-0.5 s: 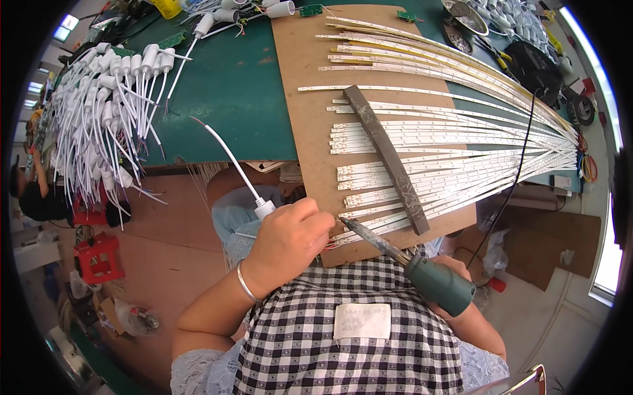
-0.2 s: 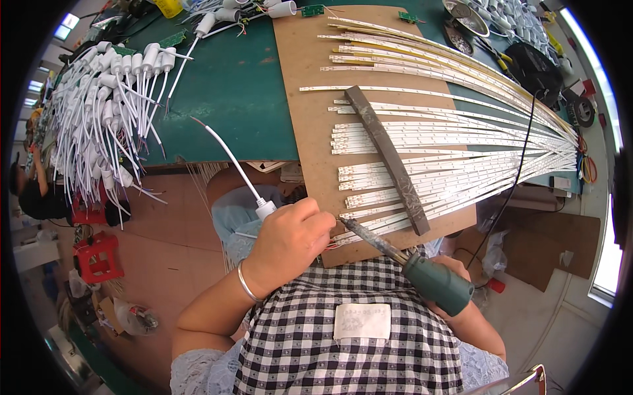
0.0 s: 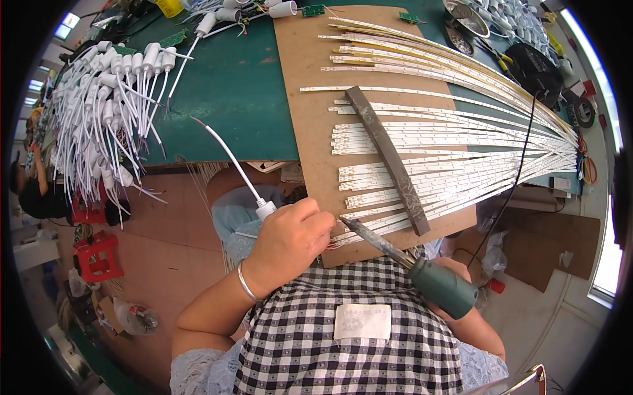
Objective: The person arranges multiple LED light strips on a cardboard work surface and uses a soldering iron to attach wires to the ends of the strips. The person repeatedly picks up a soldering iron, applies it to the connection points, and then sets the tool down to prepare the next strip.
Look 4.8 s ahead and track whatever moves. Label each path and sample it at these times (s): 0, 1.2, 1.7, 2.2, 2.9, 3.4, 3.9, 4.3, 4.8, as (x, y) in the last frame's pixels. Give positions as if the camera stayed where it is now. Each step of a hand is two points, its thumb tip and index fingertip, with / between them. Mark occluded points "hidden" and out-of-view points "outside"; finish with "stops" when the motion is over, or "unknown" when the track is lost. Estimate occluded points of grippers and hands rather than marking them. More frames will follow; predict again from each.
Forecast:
green soldering gun: (427, 276) (412, 192) (413, 191) (413, 189) (421, 188) (431, 280) (421, 274) (428, 275) (432, 270)
right hand: (413, 298)/(428, 265) (402, 237)/(391, 181) (400, 235)/(389, 183) (402, 234)/(391, 181) (412, 232)/(400, 179) (424, 300)/(425, 268) (414, 307)/(425, 261) (416, 296)/(420, 261) (421, 294)/(425, 259)

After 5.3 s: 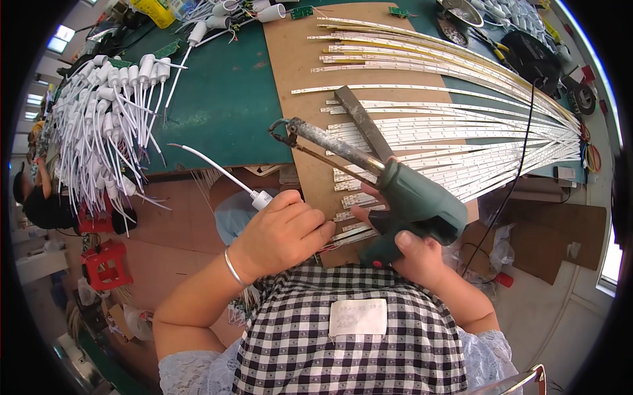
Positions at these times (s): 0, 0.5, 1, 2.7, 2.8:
green soldering gun: (401, 189) (406, 183) (402, 182) (430, 273) (430, 273)
right hand: (401, 232)/(387, 167) (403, 226)/(385, 170) (398, 229)/(382, 173) (426, 288)/(422, 275) (423, 295)/(423, 271)

